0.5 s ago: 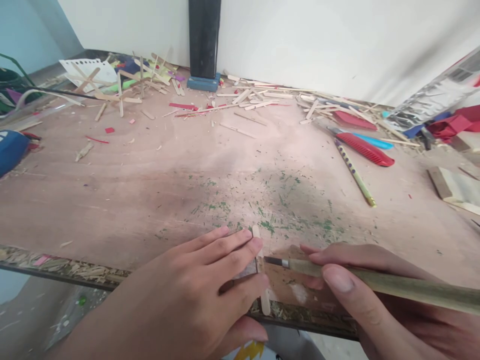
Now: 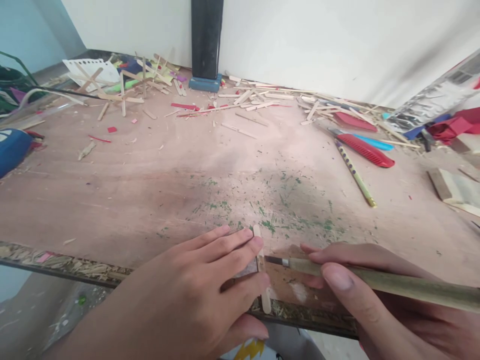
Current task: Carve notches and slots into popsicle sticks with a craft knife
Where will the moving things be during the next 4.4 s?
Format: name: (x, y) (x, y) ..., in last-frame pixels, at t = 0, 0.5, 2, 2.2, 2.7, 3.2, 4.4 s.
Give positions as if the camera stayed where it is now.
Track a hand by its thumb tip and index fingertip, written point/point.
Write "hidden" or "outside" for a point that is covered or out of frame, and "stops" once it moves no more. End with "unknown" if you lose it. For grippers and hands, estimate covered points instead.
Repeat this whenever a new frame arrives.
craft knife with bamboo handle: hidden (373, 280) (358, 267) (360, 268) (356, 263) (364, 259) (362, 273)

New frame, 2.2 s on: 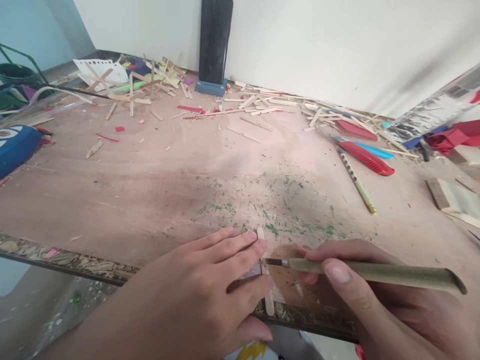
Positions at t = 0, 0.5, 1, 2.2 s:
right hand: (321, 261)/(315, 255) (309, 261)/(306, 255) (325, 261)/(316, 257) (311, 269)/(308, 261)

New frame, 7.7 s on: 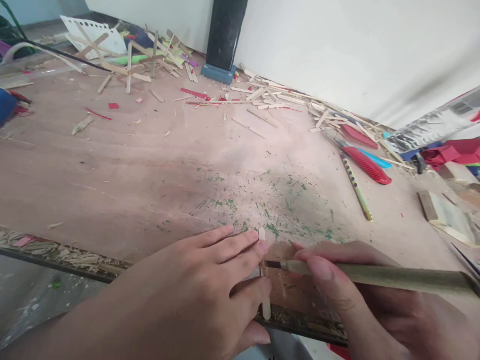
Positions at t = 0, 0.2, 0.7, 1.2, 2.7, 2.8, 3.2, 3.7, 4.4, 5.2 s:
craft knife with bamboo handle: (371, 275) (370, 273) (359, 266) (366, 276) hidden hidden (372, 283) (370, 277) (349, 264) (369, 281)
left hand: (275, 334)/(265, 284) (276, 329)/(267, 282) (278, 334)/(275, 284) (270, 332)/(271, 284) (271, 333)/(286, 281) (271, 331)/(281, 281) (272, 328)/(275, 282) (272, 331)/(267, 287) stops
right hand: (308, 263)/(301, 258) (307, 260)/(301, 259) (322, 262)/(307, 251) (308, 267)/(302, 259) unknown

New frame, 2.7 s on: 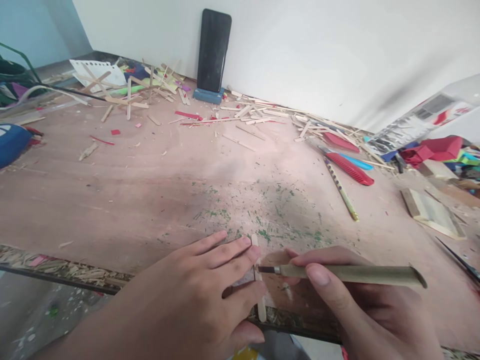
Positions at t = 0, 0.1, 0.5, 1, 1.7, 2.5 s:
craft knife with bamboo handle: hidden hidden (343, 273) (339, 268) (328, 260) (341, 272)
left hand: (265, 331)/(277, 280) (265, 329)/(272, 281) (266, 327)/(267, 283) (266, 329)/(261, 289) stops

